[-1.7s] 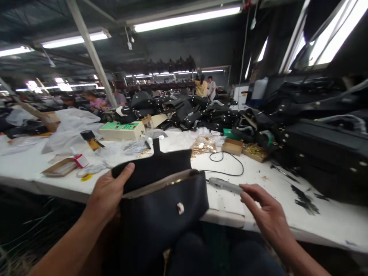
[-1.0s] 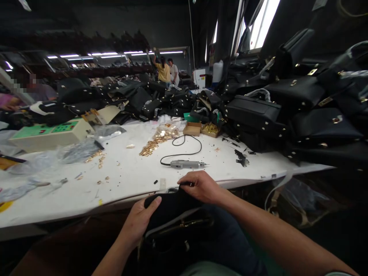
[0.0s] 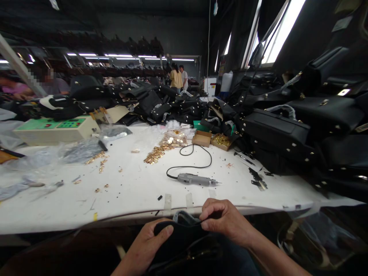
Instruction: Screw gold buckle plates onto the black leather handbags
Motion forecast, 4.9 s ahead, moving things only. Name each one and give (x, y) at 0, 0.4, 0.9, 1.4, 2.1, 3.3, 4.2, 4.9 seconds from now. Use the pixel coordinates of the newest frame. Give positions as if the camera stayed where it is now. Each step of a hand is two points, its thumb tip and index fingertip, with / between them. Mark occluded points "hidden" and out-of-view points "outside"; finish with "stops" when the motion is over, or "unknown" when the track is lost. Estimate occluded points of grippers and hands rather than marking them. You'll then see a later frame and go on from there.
black leather handbag: (185, 249) (186, 260) (187, 263) (186, 269) (187, 270) (169, 258) (169, 258) (184, 255)
left hand: (174, 226)/(180, 227) (173, 232)/(179, 233) (173, 235)/(178, 235) (174, 238)/(176, 241) (174, 240)/(179, 235) (183, 243)/(187, 247) (184, 242)/(187, 246) (174, 218)/(176, 214)
right hand: (202, 229)/(202, 222) (206, 232)/(199, 234) (218, 220)/(212, 218) (211, 247)/(207, 243) (209, 248)/(198, 242) (187, 233)/(186, 231) (186, 229)/(184, 235) (227, 248)/(219, 231)

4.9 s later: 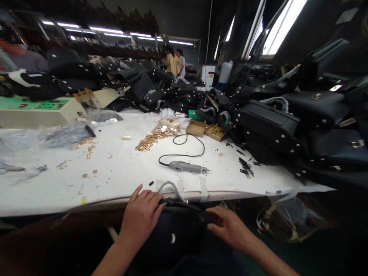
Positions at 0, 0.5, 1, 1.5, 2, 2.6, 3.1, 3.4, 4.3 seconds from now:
black leather handbag: (171, 234) (161, 244) (179, 222) (177, 213) (174, 197) (174, 196) (175, 211) (179, 225) (177, 230)
gray electric screwdriver: (187, 167) (187, 167) (187, 167) (194, 163) (201, 161) stops
gold buckle plate: hidden hidden hidden hidden hidden hidden (167, 155) (177, 170) (173, 177)
left hand: (163, 202)/(165, 198) (152, 206)/(145, 222) (167, 195)/(175, 192) (170, 199)/(177, 190) (171, 190)/(173, 190) (170, 189)/(173, 190) (172, 188)/(175, 189) (173, 186)/(171, 179) (171, 183)/(171, 177)
right hand: (212, 227)/(206, 213) (192, 231)/(191, 232) (198, 204)/(198, 206) (194, 165)/(194, 161) (160, 147)/(158, 146) (154, 148)/(153, 148) (170, 156)/(168, 156) (178, 170)/(176, 170) (175, 179)/(173, 177)

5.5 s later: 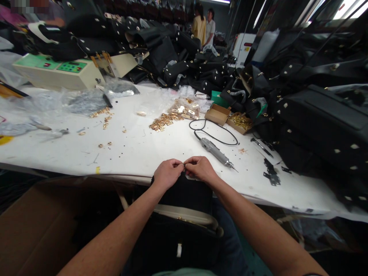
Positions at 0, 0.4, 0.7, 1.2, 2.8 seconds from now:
left hand: (182, 166)/(183, 167) (182, 175)/(184, 172) (182, 178)/(184, 176) stops

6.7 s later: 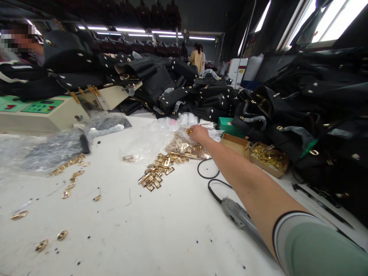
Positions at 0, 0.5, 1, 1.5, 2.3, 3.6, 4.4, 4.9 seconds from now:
handful of gold backing plates: (189, 132) (211, 127) (251, 181) (251, 185) stops
right hand: (189, 135)/(189, 132) (206, 124)/(207, 126) (248, 172)/(246, 176) (263, 198)/(251, 195) outside outside outside outside

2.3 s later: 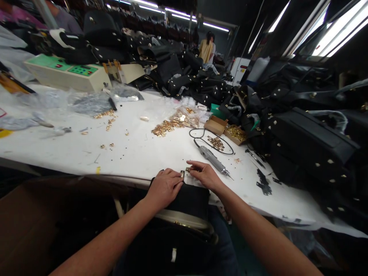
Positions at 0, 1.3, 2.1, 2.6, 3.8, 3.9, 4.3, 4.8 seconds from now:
black leather handbag: (178, 224) (178, 221) (179, 220) (181, 220) (187, 197) stops
gray electric screwdriver: (213, 160) (213, 160) (213, 160) (213, 160) (223, 149) (237, 144) (261, 144) (261, 147)
gold backing plate: (188, 169) (183, 175) (183, 175) (183, 176) (183, 171) stops
right hand: (190, 172)/(185, 164) (184, 172)/(183, 172) (187, 171)/(184, 172) (186, 172)/(184, 173) (228, 151)/(225, 151) (244, 145)/(237, 145) (258, 137)/(257, 142) (257, 139)/(256, 144)

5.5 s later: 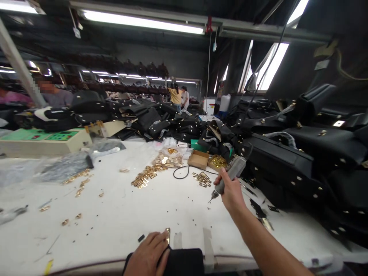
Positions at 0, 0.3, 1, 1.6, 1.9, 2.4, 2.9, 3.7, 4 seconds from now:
black leather handbag: (175, 264) outside outside outside outside outside outside outside outside
gray electric screwdriver: (229, 176) (197, 197) (182, 207) (182, 207) (183, 208) (183, 206) (179, 196) (162, 204) (162, 201)
right hand: (221, 169)/(221, 174) (190, 189)/(191, 193) (175, 199)/(178, 204) (176, 200)/(178, 205) (176, 201)/(178, 206) (176, 200)/(178, 204) (167, 196)/(170, 199) (151, 210)/(157, 216) (149, 211)/(157, 212)

